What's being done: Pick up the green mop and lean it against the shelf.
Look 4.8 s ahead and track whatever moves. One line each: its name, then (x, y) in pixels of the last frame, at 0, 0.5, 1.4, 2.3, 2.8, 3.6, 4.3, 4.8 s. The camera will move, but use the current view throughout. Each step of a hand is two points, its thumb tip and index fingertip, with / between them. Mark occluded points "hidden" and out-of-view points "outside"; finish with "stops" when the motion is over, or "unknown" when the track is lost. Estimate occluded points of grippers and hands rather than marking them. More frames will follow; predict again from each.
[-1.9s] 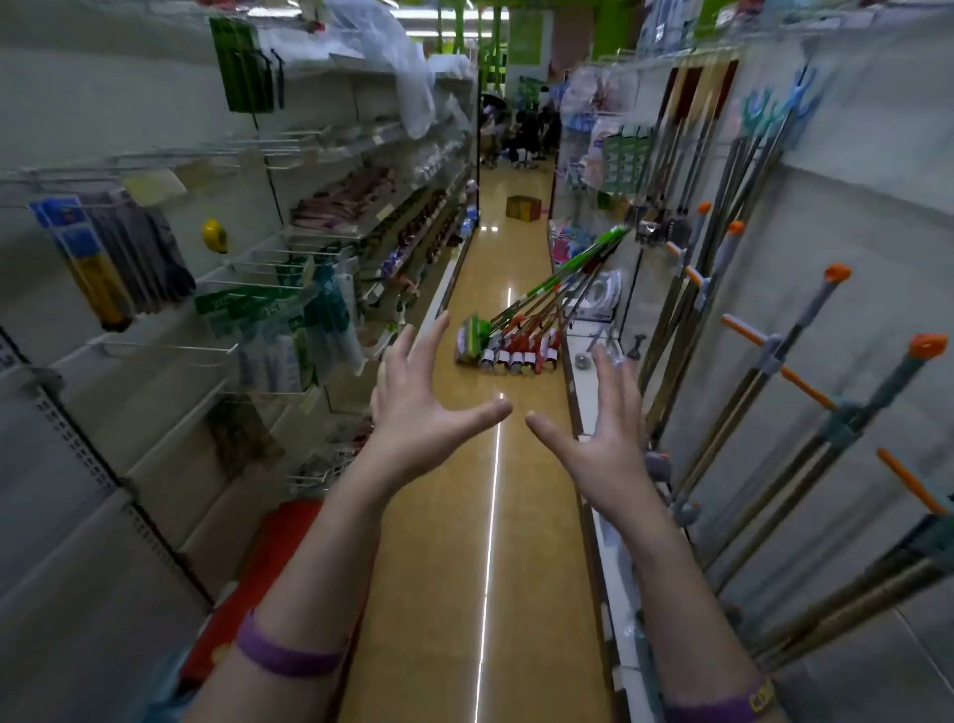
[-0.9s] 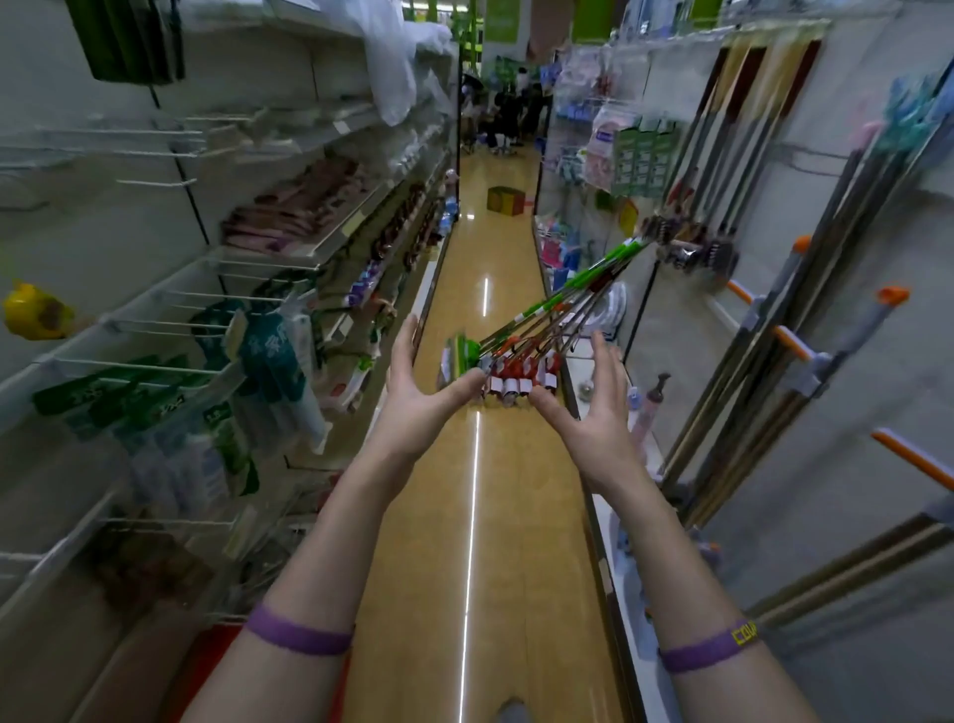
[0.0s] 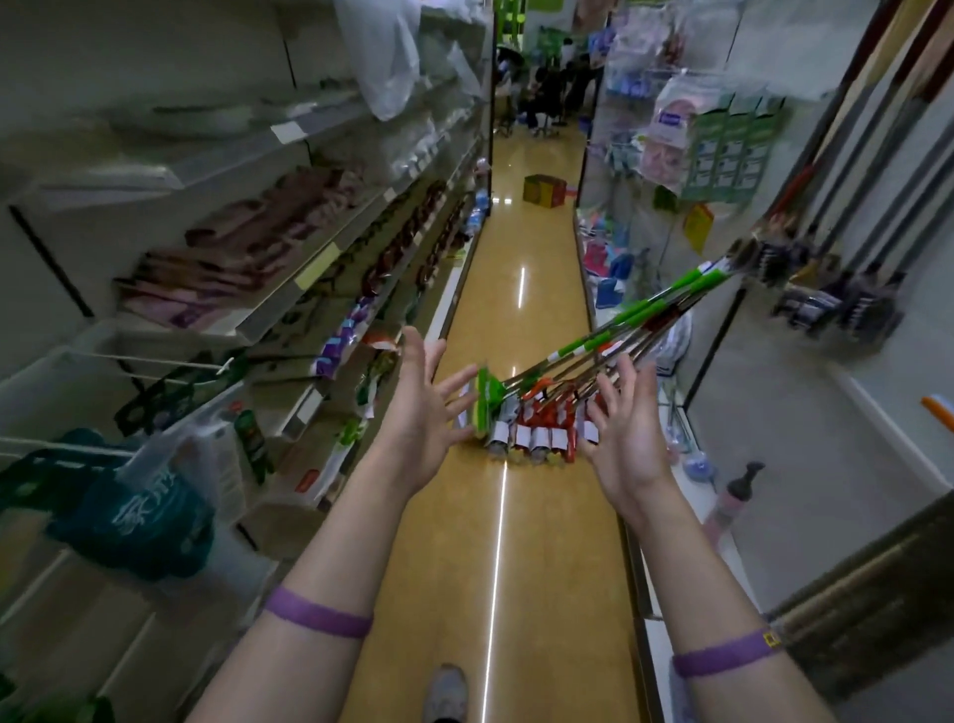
green sponge mop: (584, 344) (584, 344) (584, 344) (584, 344) (584, 344) (606, 316) (532, 244) (494, 201)
left hand: (415, 330)/(445, 336) (445, 213)/(471, 236) (527, 175)/(538, 197) (561, 215)/(567, 233) (610, 266)/(614, 287) (610, 279)/(606, 295) (539, 196)/(543, 208) (496, 133)/(501, 159)
right hand: (647, 358)/(618, 344) (586, 239)/(576, 251) (605, 193)/(594, 206) (614, 229)/(606, 243) (643, 285)/(639, 302) (618, 270)/(610, 287) (544, 185)/(540, 202) (496, 136)/(488, 156)

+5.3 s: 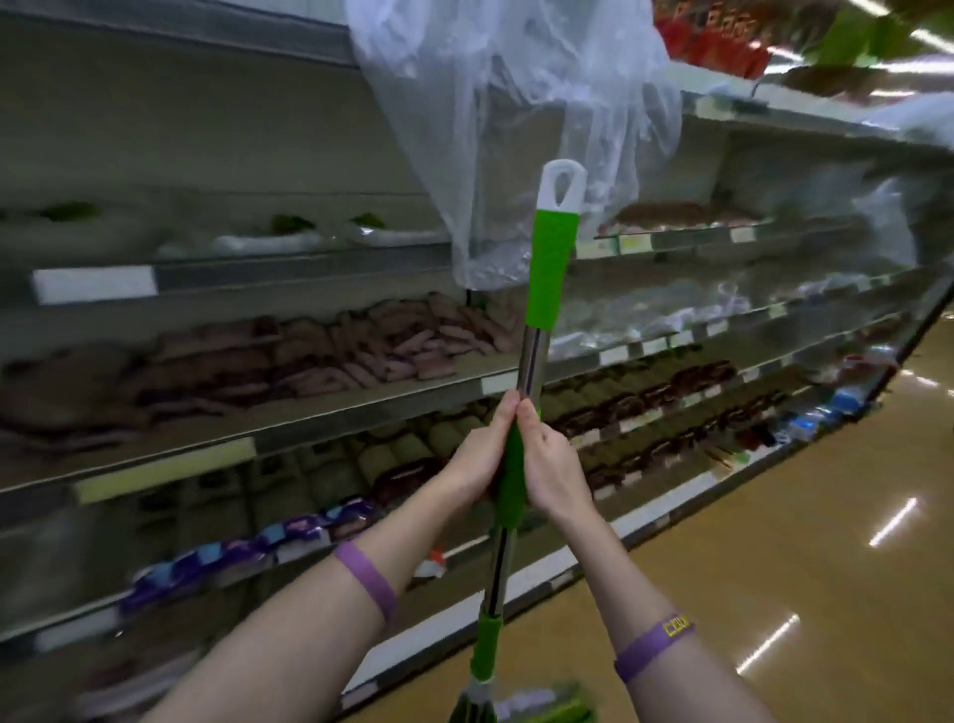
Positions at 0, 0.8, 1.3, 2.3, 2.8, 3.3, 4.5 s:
green sponge mop: (510, 499) outside hidden hidden hidden hidden hidden
left hand: (527, 380)/(544, 440) outside unknown
right hand: (521, 394)/(498, 431) outside unknown

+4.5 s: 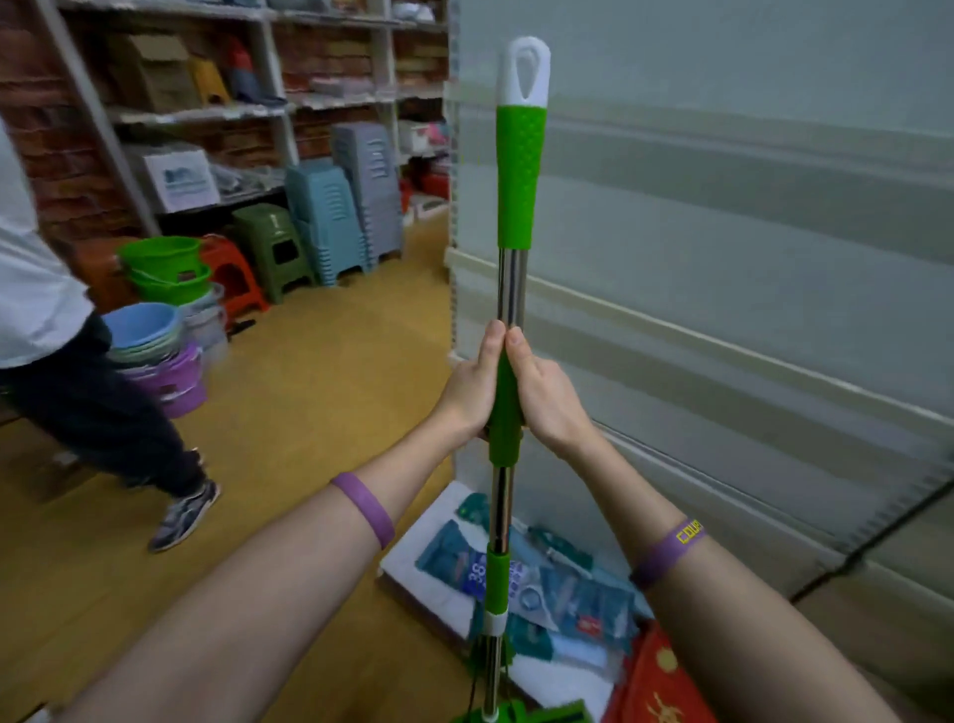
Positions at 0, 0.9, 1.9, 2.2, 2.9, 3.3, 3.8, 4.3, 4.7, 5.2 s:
green sponge mop: (505, 444) (536, 372) (635, 223) (638, 225) (632, 224) (635, 216) (650, 210) (656, 224) (678, 198) (688, 192)
left hand: (504, 313)/(527, 380) (560, 234)/(570, 321) (681, 12)/(701, 163) (680, 7)/(689, 166) (686, 7)/(695, 168) outside/(697, 143) outside/(695, 140) (709, 16)/(717, 164) (729, 21)/(733, 147) (739, 39)/(750, 141)
right hand: (507, 329)/(491, 391) (558, 253)/(540, 318) (670, 26)/(643, 165) (671, 31)/(658, 171) (670, 30)/(656, 165) (679, 11)/(656, 157) (695, 8)/(674, 157) (705, 28)/(675, 165) (726, 22)/(674, 132) (735, 27)/(689, 116)

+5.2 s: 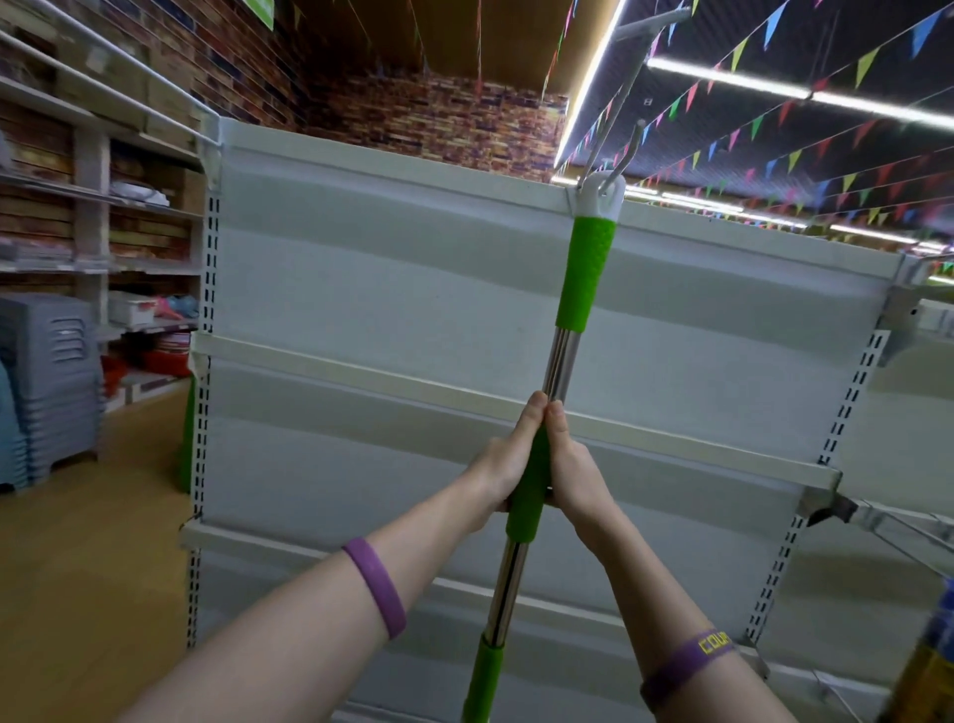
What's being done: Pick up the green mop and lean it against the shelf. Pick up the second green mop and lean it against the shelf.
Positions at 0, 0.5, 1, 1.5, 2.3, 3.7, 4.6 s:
green sponge mop: (525, 514) (518, 561) (519, 597) hidden hidden hidden hidden
left hand: (549, 390)/(559, 452) (557, 441)/(542, 429) outside/(822, 678) unknown
right hand: (549, 387)/(508, 434) (562, 432)/(549, 447) outside/(901, 701) unknown

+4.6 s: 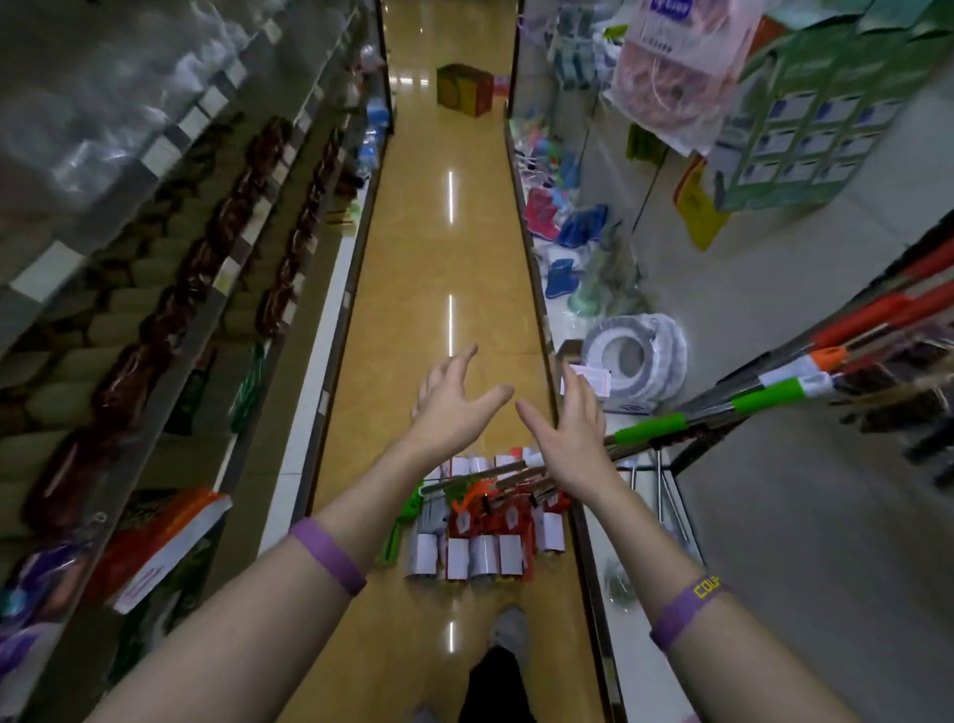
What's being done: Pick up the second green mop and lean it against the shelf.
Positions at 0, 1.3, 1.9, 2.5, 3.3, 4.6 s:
green sponge mop: (619, 438) (655, 442) (628, 419) (507, 278) (321, 126) hidden
left hand: (511, 379)/(475, 338) (660, 399)/(660, 419) (637, 382)/(626, 406) (536, 219)/(530, 264) (255, 7)/(324, 114) unknown
right hand: (519, 396)/(565, 359) (654, 427)/(662, 441) (641, 385)/(632, 402) (541, 206)/(533, 236) outside/(242, 62) unknown

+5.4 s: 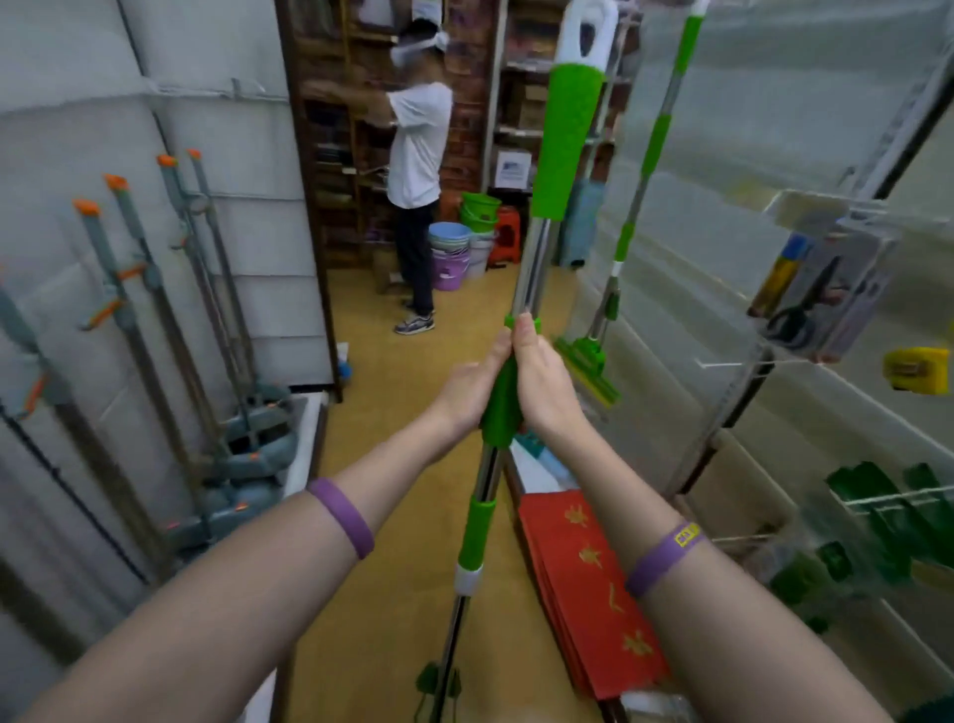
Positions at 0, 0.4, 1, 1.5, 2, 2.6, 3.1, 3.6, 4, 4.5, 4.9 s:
green sponge mop: (496, 435) (452, 330) (403, 252) (418, 217) (456, 190) (526, 196) (545, 187) (561, 162) (572, 151) (581, 149) (586, 148)
left hand: (511, 330)/(524, 386) (450, 244)/(469, 284) (400, 193)/(412, 215) (421, 167)/(428, 186) (460, 149)/(468, 167) (547, 161)/(545, 182) (569, 156)/(563, 178) (579, 126)/(585, 156) (590, 112)/(591, 140) (599, 107)/(602, 139) (604, 109)/(605, 142)
right hand: (519, 307)/(498, 354) (451, 241)/(436, 269) (405, 185)/(398, 202) (425, 163)/(415, 179) (465, 146)/(455, 161) (549, 156)/(542, 176) (572, 149)/(562, 167) (581, 121)/(577, 144) (593, 106)/(590, 131) (606, 103)/(595, 126) (610, 102)/(600, 126)

